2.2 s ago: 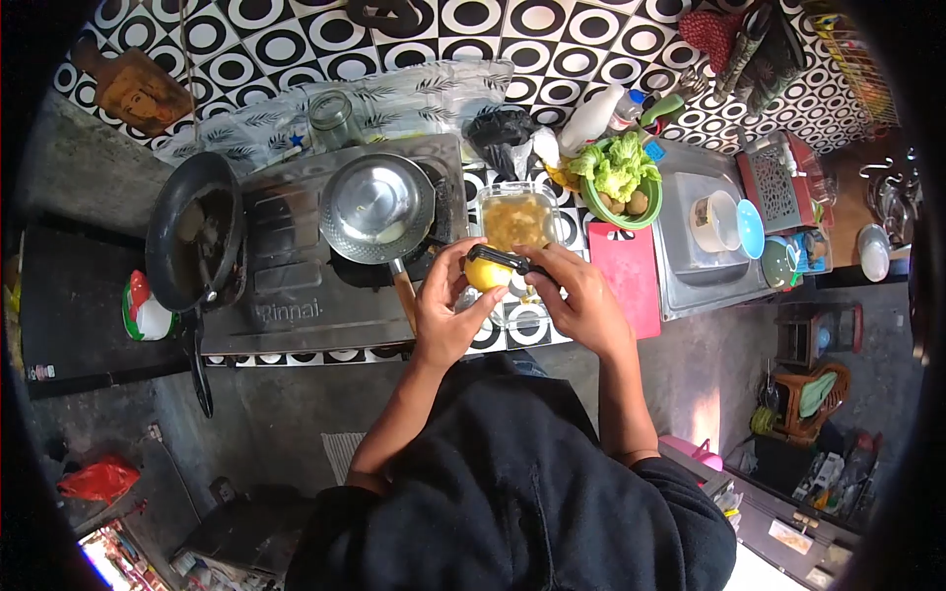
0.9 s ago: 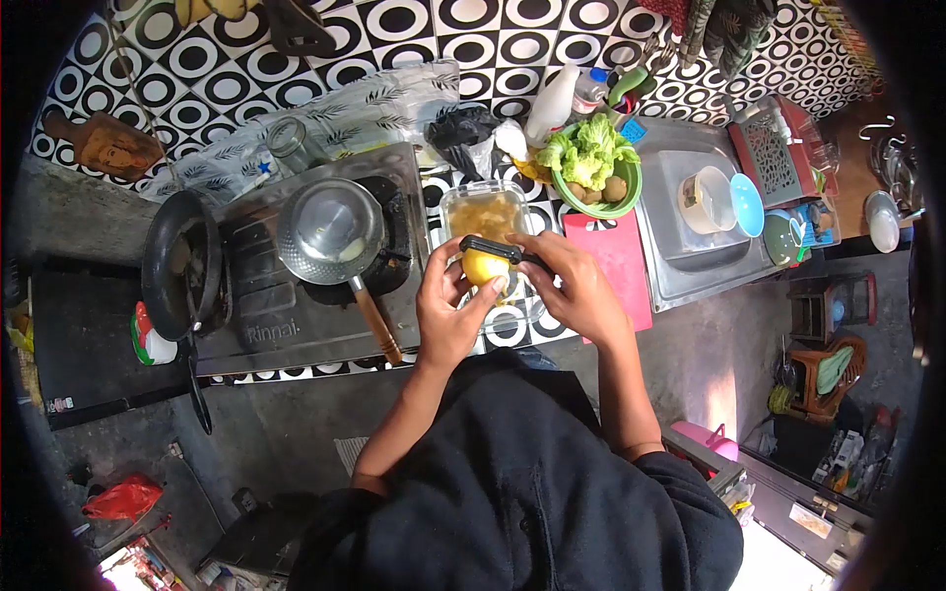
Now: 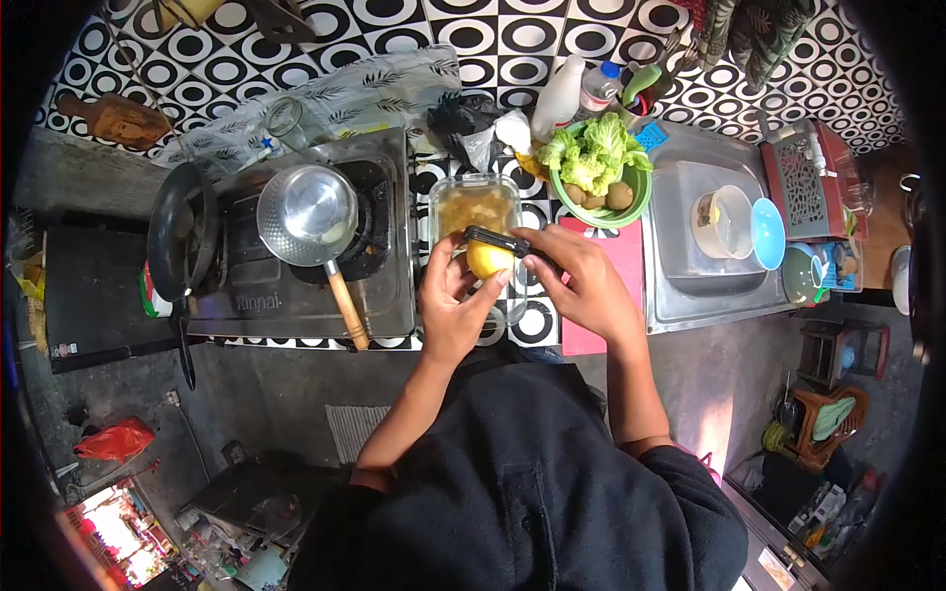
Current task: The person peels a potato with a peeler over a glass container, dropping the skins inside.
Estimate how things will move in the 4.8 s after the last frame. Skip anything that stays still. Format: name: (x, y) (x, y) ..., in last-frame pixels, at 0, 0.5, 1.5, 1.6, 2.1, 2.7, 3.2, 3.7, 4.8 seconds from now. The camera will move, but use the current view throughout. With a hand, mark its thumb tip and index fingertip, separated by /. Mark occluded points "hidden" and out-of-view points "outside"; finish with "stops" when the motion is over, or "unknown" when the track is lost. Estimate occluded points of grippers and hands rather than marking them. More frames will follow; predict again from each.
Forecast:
yellow partly peeled potato: (489, 259) (465, 265) (397, 276) (396, 277) (418, 277) (471, 279) (499, 282) (476, 291) (378, 310)
black vegetable peeler: (506, 242) (476, 247) (402, 260) (404, 260) (426, 261) (486, 261) (512, 261) (488, 269) (383, 289)
left hand: (504, 272)/(470, 229) (477, 279)/(448, 236) (408, 296)/(388, 243) (410, 296)/(388, 242) (429, 298)/(408, 240) (480, 299)/(456, 246) (509, 302)/(486, 251) (487, 313)/(460, 259) (379, 336)/(370, 282)
right hand: (529, 264)/(522, 233) (501, 269)/(493, 235) (425, 285)/(417, 251) (427, 286)/(419, 252) (451, 284)/(442, 245) (510, 282)/(507, 247) (536, 281)/(530, 247) (515, 287)/(509, 257) (404, 313)/(402, 283)

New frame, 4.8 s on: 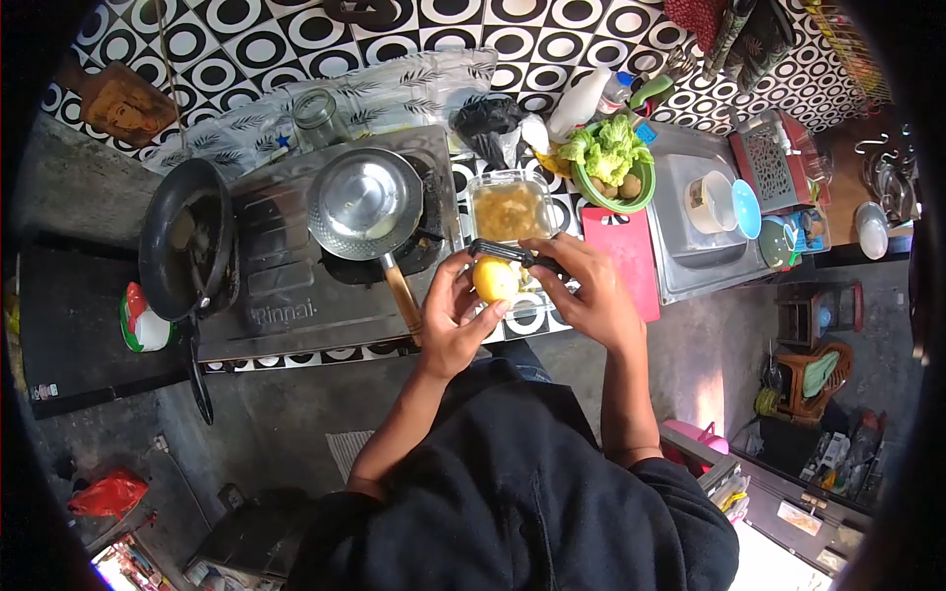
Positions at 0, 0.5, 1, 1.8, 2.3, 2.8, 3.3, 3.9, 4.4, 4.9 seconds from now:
yellow partly peeled potato: (497, 279) (476, 274) (484, 287) (507, 293) (501, 292) (476, 285) (458, 277) (438, 292) (475, 277) (533, 264)
black vegetable peeler: (511, 254) (515, 249) (524, 220) (510, 222) (511, 219) (511, 209) (511, 208) (502, 208) (515, 189) (550, 230)
left hand: (504, 304)/(481, 254) (460, 279)/(473, 247) (458, 281)/(485, 273) (482, 292)/(504, 281) (476, 288)/(499, 279) (450, 277)/(476, 272) (434, 263)/(464, 263) (415, 279)/(440, 277) (473, 279)/(469, 254) (546, 277)/(523, 242)
right hand: (535, 274)/(533, 245) (536, 269)/(533, 246) (537, 227)/(535, 214) (523, 228)/(517, 211) (526, 221)/(519, 211) (521, 212)/(515, 198) (524, 214)/(519, 202) (517, 214)/(510, 204) (528, 199)/(522, 182) (566, 237)/(549, 229)

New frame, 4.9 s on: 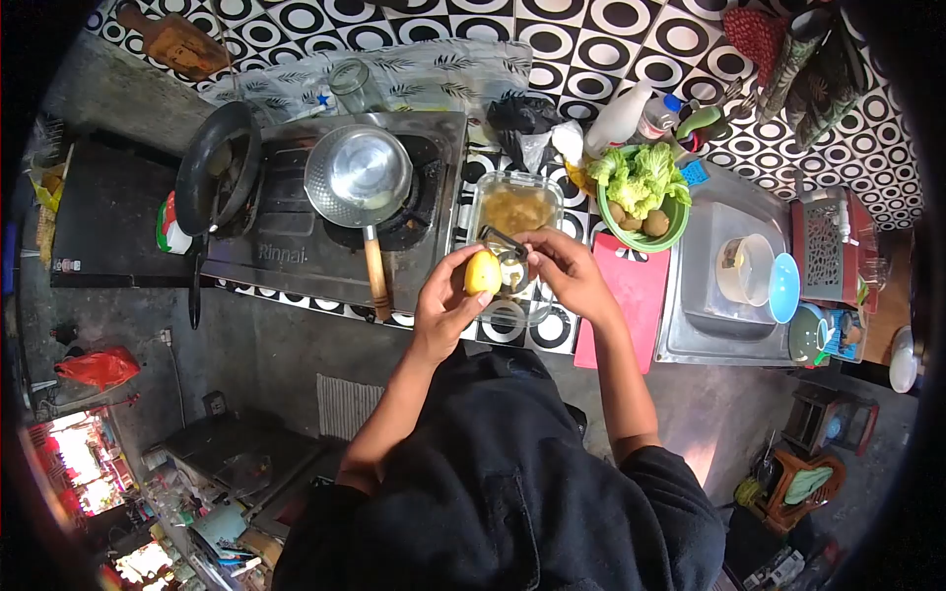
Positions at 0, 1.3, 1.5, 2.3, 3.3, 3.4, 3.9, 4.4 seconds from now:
yellow partly peeled potato: (482, 275) (513, 283) (497, 283) (392, 279) (370, 286) (382, 285) (485, 283) (535, 288)
black vegetable peeler: (513, 245) (533, 262) (512, 265) (395, 258) (366, 268) (384, 267) (500, 264) (552, 265)
left hand: (489, 293)/(481, 249) (518, 301)/(502, 254) (501, 300)/(485, 249) (393, 301)/(386, 250) (372, 307)/(370, 258) (386, 307)/(382, 255) (486, 307)/(481, 249) (538, 314)/(525, 263)
right hand: (527, 257)/(514, 244) (551, 279)/(547, 256) (531, 280)/(528, 257) (411, 275)/(408, 252) (380, 287)/(378, 261) (398, 286)/(398, 262) (514, 286)/(517, 259) (568, 284)/(568, 260)

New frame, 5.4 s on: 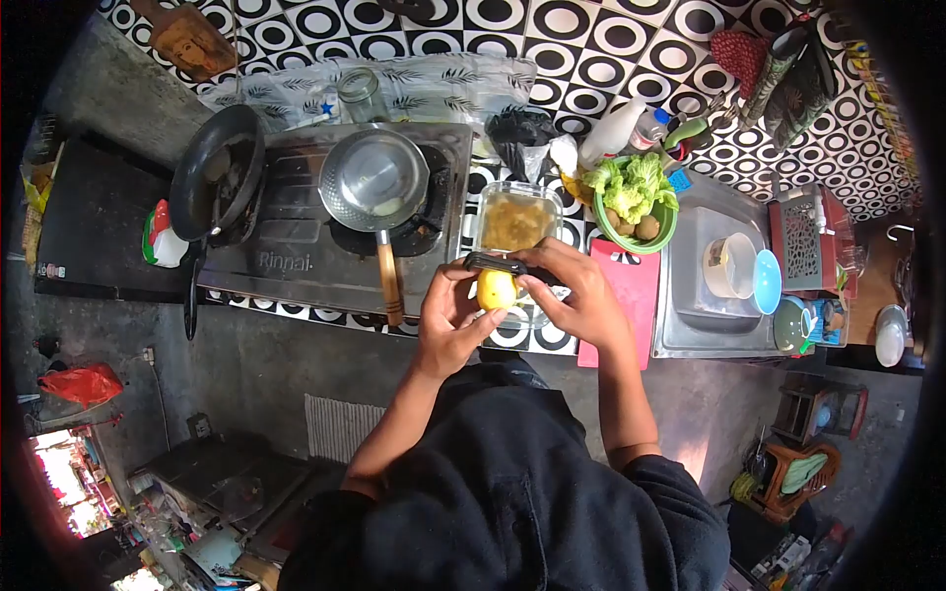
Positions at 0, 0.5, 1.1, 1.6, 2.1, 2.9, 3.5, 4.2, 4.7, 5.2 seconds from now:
yellow partly peeled potato: (497, 288) (444, 288) (405, 291) (428, 282) (497, 273) (482, 265) (414, 273) (426, 269) (484, 249) (460, 274)
black vegetable peeler: (506, 264) (453, 263) (419, 273) (452, 267) (525, 257) (498, 241) (447, 256) (452, 242) (535, 222) (512, 228)
left hand: (501, 310)/(481, 267) (445, 313)/(428, 268) (407, 314)/(398, 259) (432, 309)/(418, 255) (498, 300)/(484, 253) (489, 293)/(464, 251) (418, 296)/(397, 254) (429, 299)/(413, 253) (488, 275)/(472, 231) (467, 288)/(446, 262)
right hand: (525, 282)/(522, 260) (468, 283)/(470, 261) (429, 292)/(435, 270) (463, 287)/(468, 264) (537, 276)/(541, 255) (516, 259)/(520, 237) (457, 273)/(464, 254) (461, 260)/(469, 239) (542, 237)/(547, 222) (522, 234)/(516, 212)

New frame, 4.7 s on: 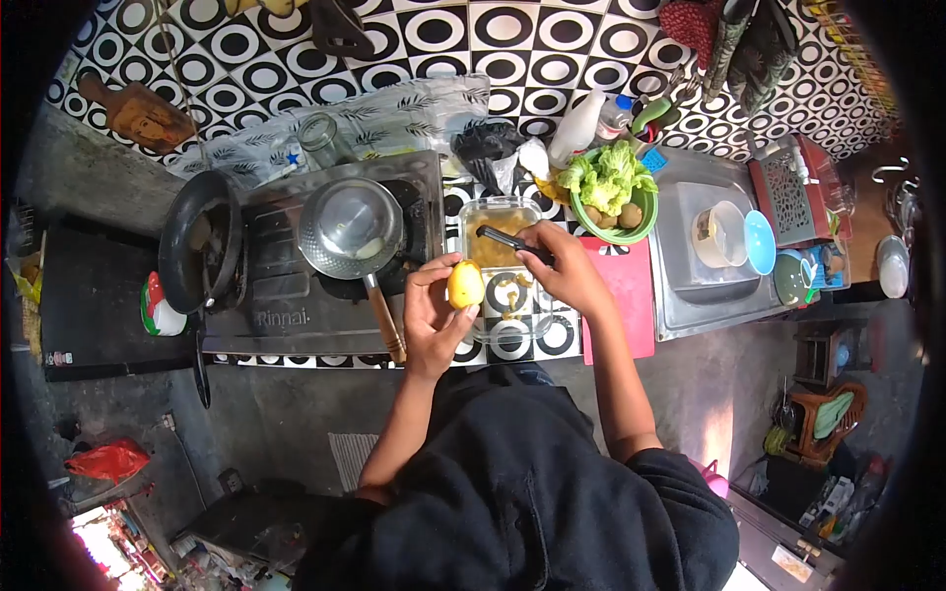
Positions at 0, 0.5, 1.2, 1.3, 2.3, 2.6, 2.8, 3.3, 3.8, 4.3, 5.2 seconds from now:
yellow partly peeled potato: (466, 284) (449, 308) (453, 309) (453, 309) (418, 316) (406, 317) (401, 315) (436, 297) (490, 283) (505, 289) (447, 307)
black vegetable peeler: (513, 242) (495, 243) (492, 246) (492, 245) (499, 240) (496, 238) (497, 233) (494, 218) (507, 250) (529, 265) (464, 293)
left hand: (475, 307)/(450, 269) (458, 321)/(433, 298) (461, 323)/(438, 301) (460, 323)/(437, 301) (426, 332)/(405, 307) (413, 332)/(393, 306) (408, 331)/(389, 305) (439, 314)/(426, 282) (500, 299)/(493, 262) (526, 311)/(498, 254) (464, 314)/(445, 270)
right hand: (522, 256)/(525, 240) (506, 248)/(497, 227) (508, 244)/(491, 218) (510, 244)/(493, 219) (506, 244)/(504, 230) (505, 242)/(504, 227) (504, 240)/(504, 226) (507, 228)/(504, 223) (525, 260)/(513, 248) (549, 279)/(540, 258) (486, 305)/(483, 287)

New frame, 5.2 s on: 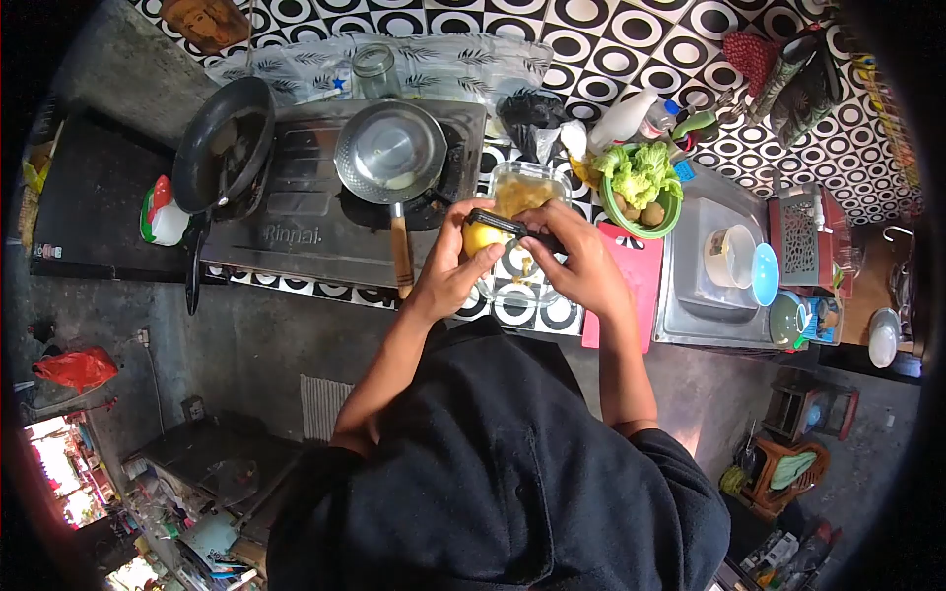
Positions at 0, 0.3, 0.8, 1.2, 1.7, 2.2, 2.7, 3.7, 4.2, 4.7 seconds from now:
yellow partly peeled potato: (485, 238) (464, 235) (468, 230) (504, 235) (556, 244) (587, 246) (513, 241) (408, 248) (434, 227) (504, 230)
black vegetable peeler: (507, 226) (486, 221) (489, 216) (518, 217) (574, 229) (597, 226) (551, 201) (521, 196) (545, 192) (537, 197)
left hand: (501, 248)/(490, 203) (482, 244)/(471, 204) (484, 240)/(476, 201) (518, 247)/(510, 206) (572, 259)/(550, 201) (605, 268)/(573, 198) (523, 255)/(498, 203) (410, 258)/(405, 213) (441, 239)/(439, 195) (518, 253)/(509, 206)
right hand: (526, 243)/(527, 224) (505, 239)/(504, 216) (508, 232)/(511, 211) (537, 235)/(542, 214) (586, 245)/(588, 228) (610, 243)/(610, 225) (564, 220)/(568, 211) (527, 206)/(531, 196) (553, 204)/(553, 198) (550, 218)/(547, 198)

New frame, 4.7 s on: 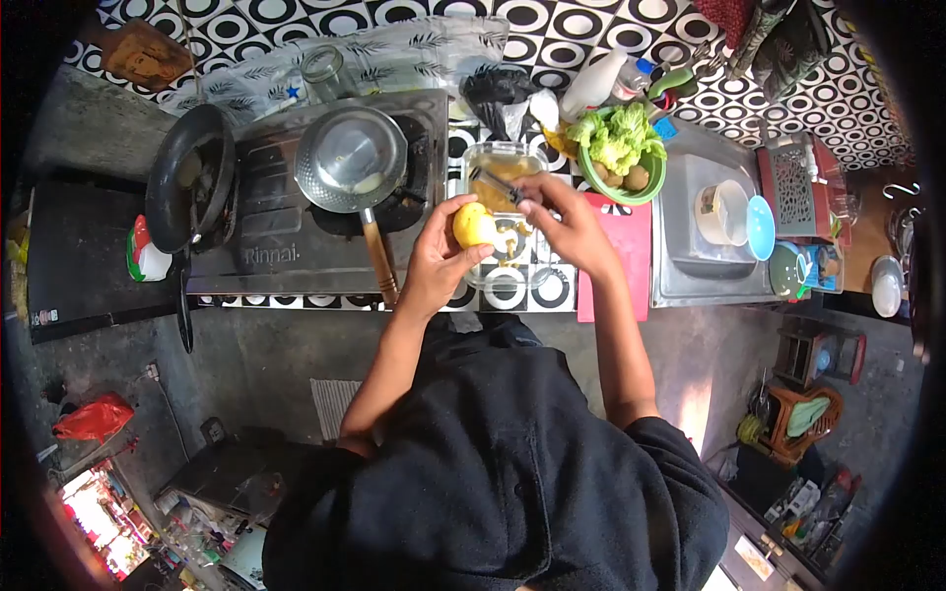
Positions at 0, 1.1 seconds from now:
yellow partly peeled potato: (475, 226) (530, 229)
black vegetable peeler: (506, 186) (549, 212)
left hand: (492, 249)/(477, 200) (546, 247)/(526, 200)
right hand: (522, 207)/(517, 185) (569, 228)/(565, 205)

